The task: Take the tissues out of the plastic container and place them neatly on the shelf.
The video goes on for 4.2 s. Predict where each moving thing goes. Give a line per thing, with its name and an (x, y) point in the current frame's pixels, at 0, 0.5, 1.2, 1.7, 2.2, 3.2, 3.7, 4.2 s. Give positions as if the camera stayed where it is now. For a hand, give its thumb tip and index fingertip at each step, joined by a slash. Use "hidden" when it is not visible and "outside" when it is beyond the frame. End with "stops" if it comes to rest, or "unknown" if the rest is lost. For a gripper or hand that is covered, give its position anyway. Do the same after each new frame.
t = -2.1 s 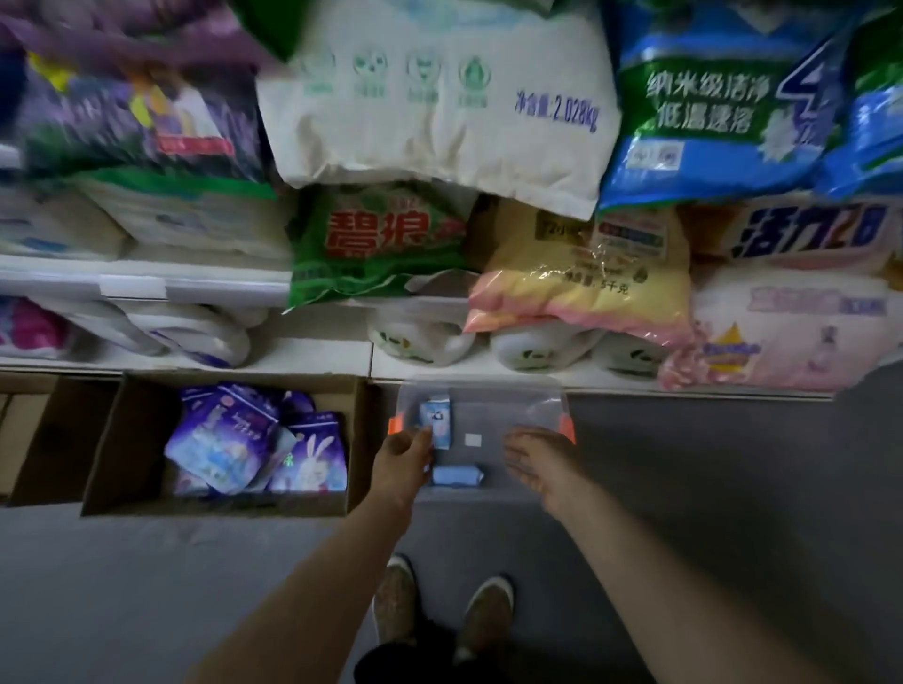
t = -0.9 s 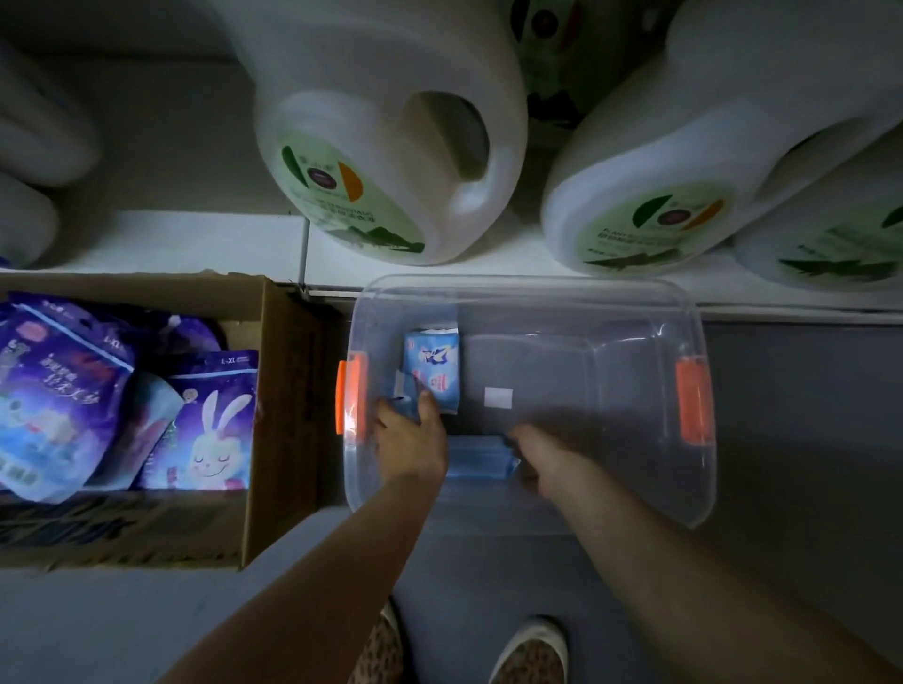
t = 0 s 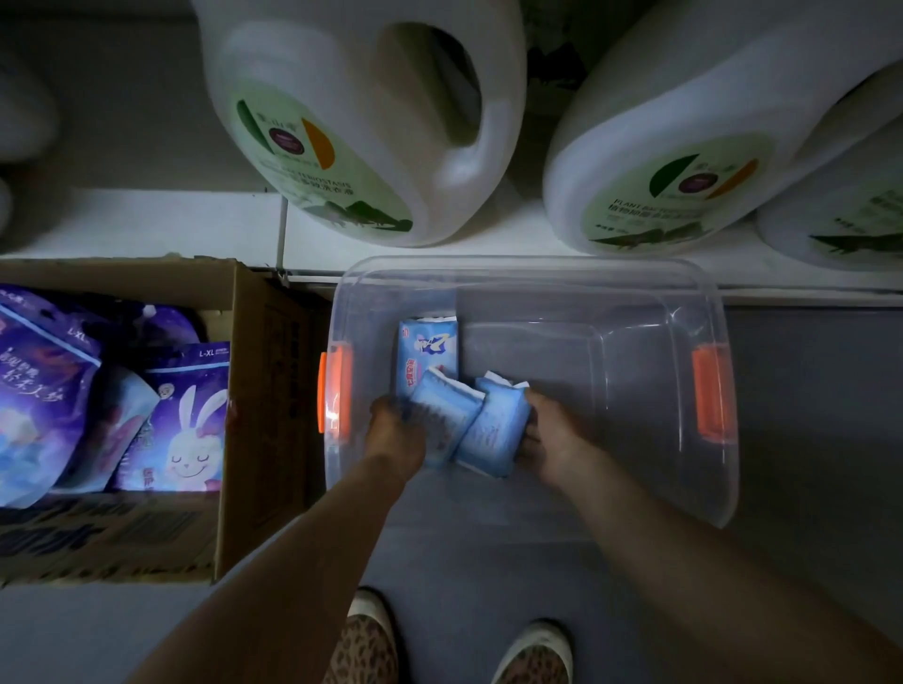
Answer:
small blue tissue pack: (443, 416) (465, 430) (456, 461) (368, 604) hidden hidden hidden hidden
small blue tissue pack: (495, 426) (490, 405) (475, 400) (393, 413) hidden hidden hidden hidden
left hand: (416, 422)/(398, 397) (458, 429)/(453, 428) (421, 374)/(456, 403) (300, 367)/(322, 391) unknown
right hand: (519, 391)/(503, 406) (512, 386)/(494, 407) (487, 375)/(470, 393) (445, 544)/(353, 493) unknown

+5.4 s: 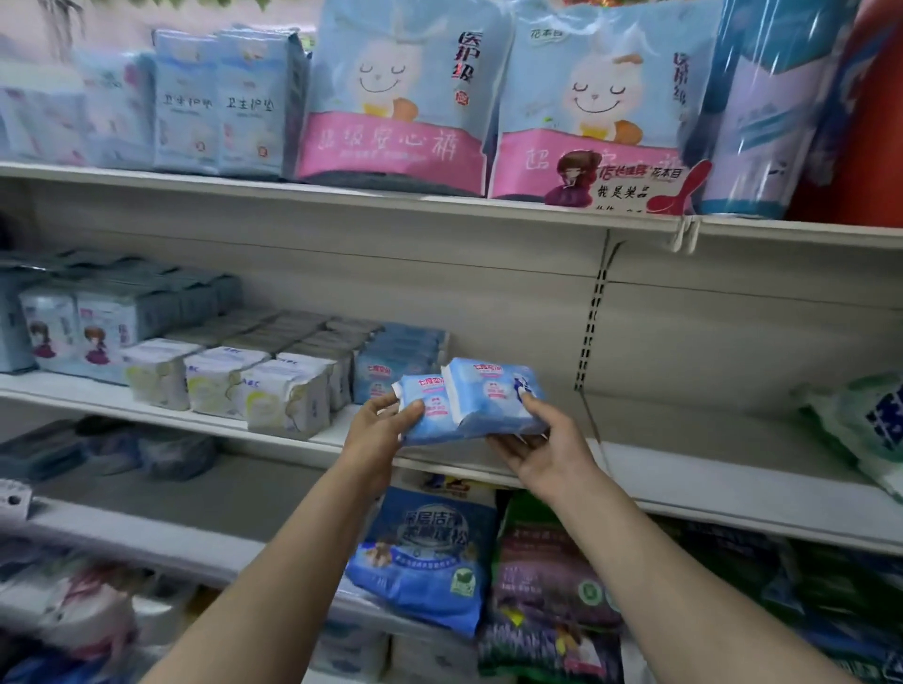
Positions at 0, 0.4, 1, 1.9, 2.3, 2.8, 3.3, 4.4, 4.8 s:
small blue tissue pack: (430, 408) (391, 408) (401, 400) (395, 395) (393, 394) (386, 392) stops
small blue tissue pack: (492, 398) (450, 403) (409, 410) (391, 404) (389, 403) (382, 400) stops
left hand: (424, 408)/(412, 401) (383, 402)/(374, 393) (371, 396)/(373, 392) (354, 408)/(353, 402) (338, 391)/(362, 392) (332, 392)/(358, 395) (342, 405)/(369, 411) outside outside
right hand: (512, 398)/(509, 406) (463, 412)/(465, 406) (421, 424)/(447, 425) (400, 418)/(425, 414) (395, 405)/(421, 411) (387, 403)/(413, 405) (403, 412)/(427, 416) outside outside

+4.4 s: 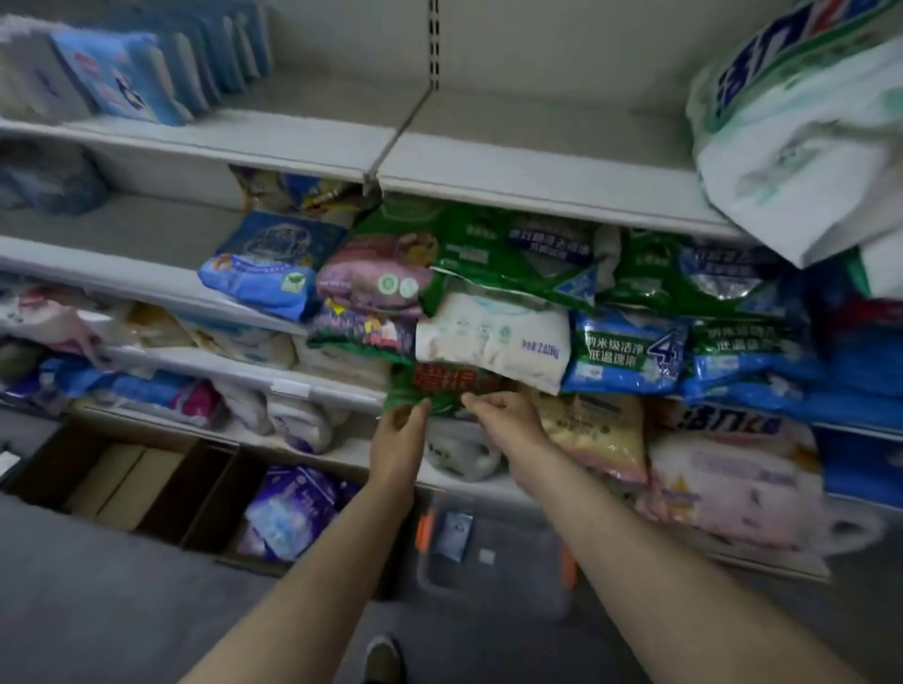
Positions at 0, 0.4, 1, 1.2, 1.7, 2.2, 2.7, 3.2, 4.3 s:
small blue tissue pack: (453, 536) (453, 536) (453, 536) (453, 536) (454, 534) (463, 545) (454, 527) (348, 467) (45, 127)
left hand: (427, 401)/(423, 405) (447, 467)/(443, 472) (442, 515)/(444, 521) (442, 523)/(445, 532) (437, 528)/(451, 543) (450, 536)/(454, 541) (427, 519)/(434, 520) (315, 460)/(320, 470) outside
right hand: (460, 393)/(467, 415) (496, 488)/(497, 495) (480, 532)/(479, 539) (476, 540)/(477, 547) (469, 522)/(471, 514) (471, 543)/(476, 548) (465, 523)/(468, 526) (361, 465)/(375, 460) (58, 129)/(99, 125)

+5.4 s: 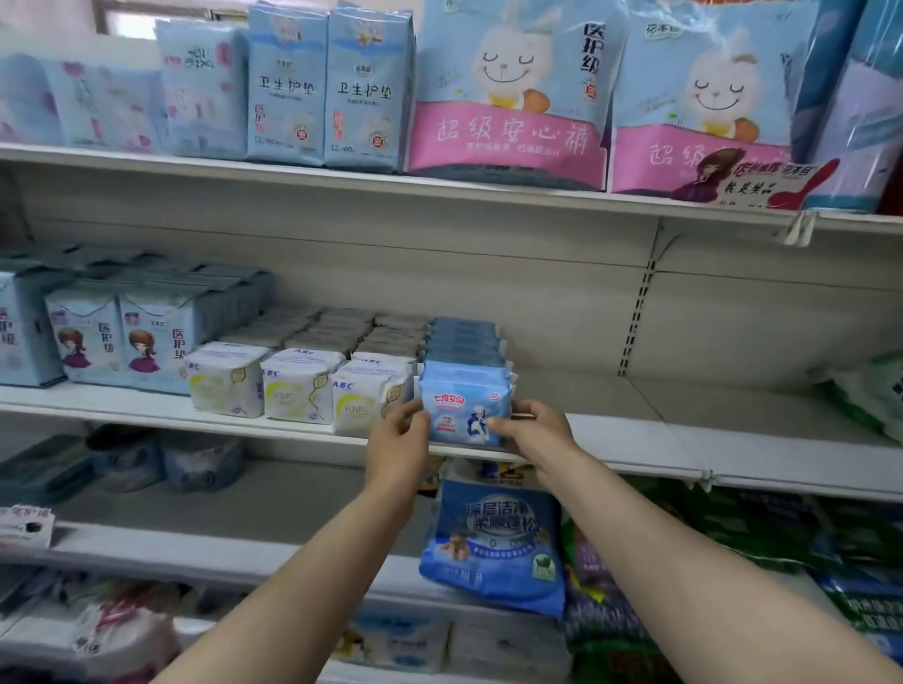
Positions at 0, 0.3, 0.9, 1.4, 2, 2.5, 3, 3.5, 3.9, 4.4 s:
left hand: (420, 411)/(425, 397) (428, 417)/(418, 395) (424, 422)/(415, 404) (420, 426)/(415, 406) (436, 416)/(425, 384) (442, 410)/(415, 375) (462, 396)/(420, 372) (471, 392)/(417, 372) (461, 402)/(414, 377) (455, 411)/(406, 384)
right hand: (483, 424)/(499, 411) (481, 418)/(496, 407) (476, 425)/(499, 415) (472, 420)/(509, 407) (481, 399)/(504, 394) (472, 395)/(473, 390) (473, 394)/(478, 385) (469, 397)/(475, 386) (463, 403)/(479, 392) (475, 406)/(498, 399)

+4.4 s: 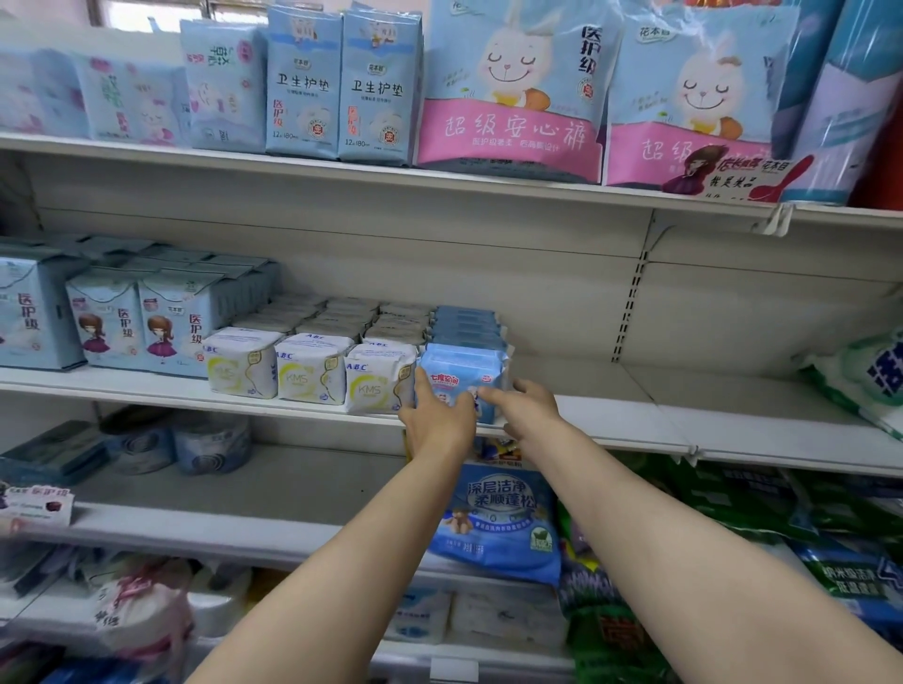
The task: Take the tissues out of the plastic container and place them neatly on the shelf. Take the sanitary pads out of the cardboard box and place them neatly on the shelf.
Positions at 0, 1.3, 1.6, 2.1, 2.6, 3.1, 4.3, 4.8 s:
left hand: (460, 390)/(413, 366) (464, 569)/(450, 573) (473, 645)/(449, 648) outside outside outside outside outside
right hand: (478, 386)/(499, 380) (509, 575)/(526, 576) (525, 651)/(541, 651) outside outside outside outside outside

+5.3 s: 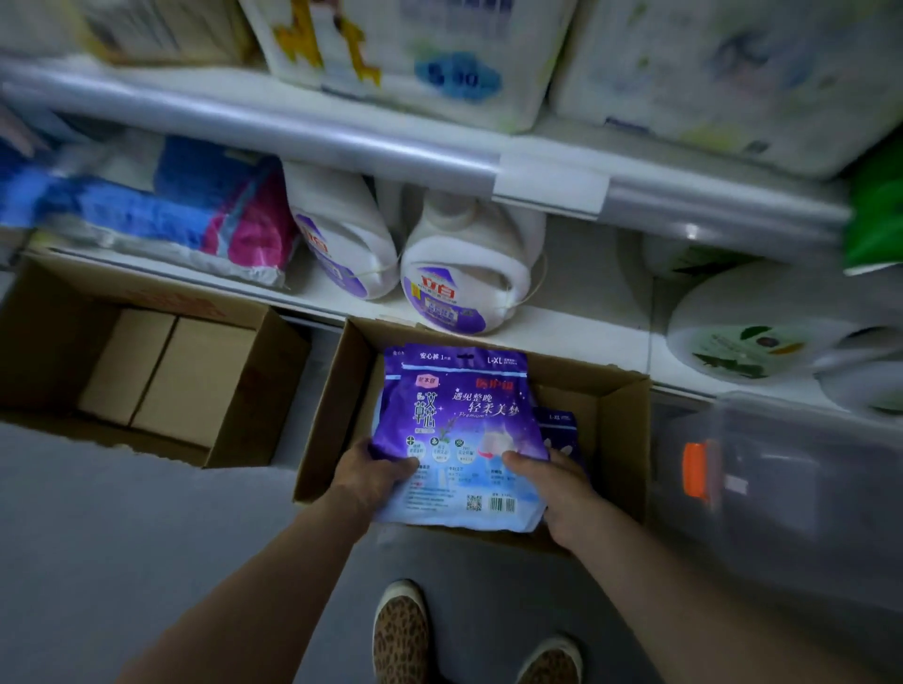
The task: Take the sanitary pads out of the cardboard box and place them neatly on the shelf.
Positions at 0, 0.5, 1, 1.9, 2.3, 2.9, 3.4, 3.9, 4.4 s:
bunch of purple sanitary pad packs: (459, 440) (508, 420) hidden hidden hidden hidden hidden hidden hidden
left hand: (419, 469)/(397, 453) (419, 487)/(375, 445) unknown
right hand: (500, 460)/(507, 454) (586, 459)/(591, 442) unknown

